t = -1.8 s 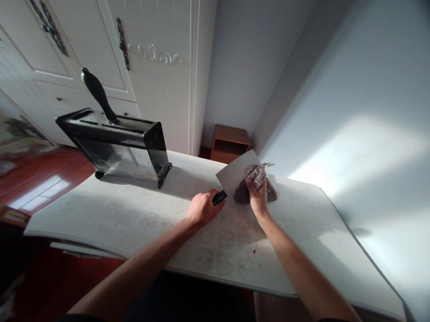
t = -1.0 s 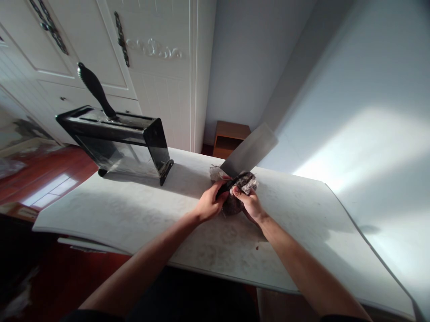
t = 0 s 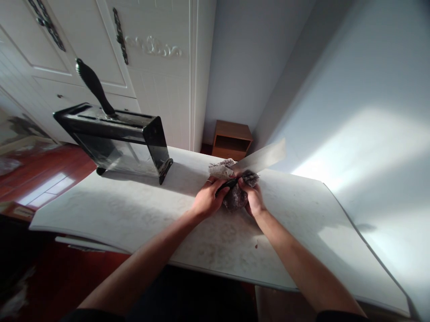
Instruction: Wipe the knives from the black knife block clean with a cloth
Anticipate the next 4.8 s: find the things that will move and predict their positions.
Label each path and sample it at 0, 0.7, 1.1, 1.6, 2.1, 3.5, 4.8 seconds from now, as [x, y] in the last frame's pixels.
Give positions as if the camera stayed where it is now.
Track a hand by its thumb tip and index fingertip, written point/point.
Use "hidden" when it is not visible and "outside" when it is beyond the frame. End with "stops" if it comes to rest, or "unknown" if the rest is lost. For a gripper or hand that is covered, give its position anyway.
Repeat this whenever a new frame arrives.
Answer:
steel cleaver with black handle: [250, 164] [256, 159] [253, 154] [259, 155] [260, 156] [260, 176] [263, 167]
left hand: [227, 188]/[229, 182] [225, 197]/[227, 190] [228, 199]/[231, 190] [238, 204]/[233, 198] [234, 201]/[226, 195] [228, 204]/[225, 199] [235, 207]/[232, 193]
right hand: [239, 180]/[238, 177] [243, 179]/[239, 177] [229, 190]/[231, 183] [236, 187]/[236, 184] [241, 180]/[241, 188] [237, 186]/[240, 181] [232, 188]/[231, 187]

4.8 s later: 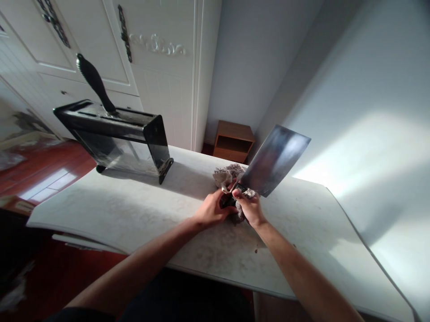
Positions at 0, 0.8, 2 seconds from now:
steel cleaver with black handle: [265, 170] [249, 164] [239, 160]
grey-brown patterned cloth: [234, 184] [241, 190] [245, 195]
left hand: [235, 209]/[232, 195] [237, 210]/[228, 204] [228, 195]/[223, 190]
right hand: [233, 191]/[232, 190] [233, 190]/[228, 185] [259, 173]/[246, 173]

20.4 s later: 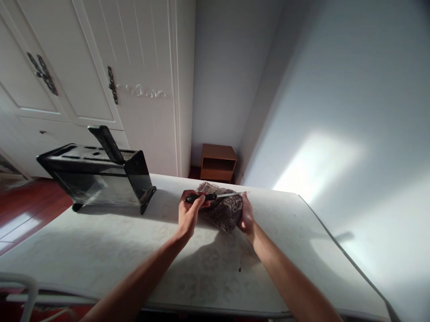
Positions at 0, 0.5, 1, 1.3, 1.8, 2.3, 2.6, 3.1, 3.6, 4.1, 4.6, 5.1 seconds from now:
grey-brown patterned cloth: hidden [223, 208] [220, 203] [219, 202] [221, 208] [225, 205] [229, 202] [234, 201] [240, 200] [248, 201] [226, 201] [226, 201]
honing steel with black handle: [212, 197] [221, 200] [226, 201] [229, 200] [226, 208] [222, 210] [221, 209] [216, 210] [213, 204] [206, 193] [212, 192] [211, 191]
left hand: [204, 196]/[197, 196] [212, 206]/[206, 205] [211, 205]/[214, 207] [214, 209]/[219, 207] [215, 215]/[211, 217] [217, 216]/[208, 220] [206, 217]/[203, 218] [196, 219]/[196, 218] [195, 211]/[194, 208] [185, 201]/[184, 200] [197, 203]/[193, 204] [200, 202]/[194, 205]

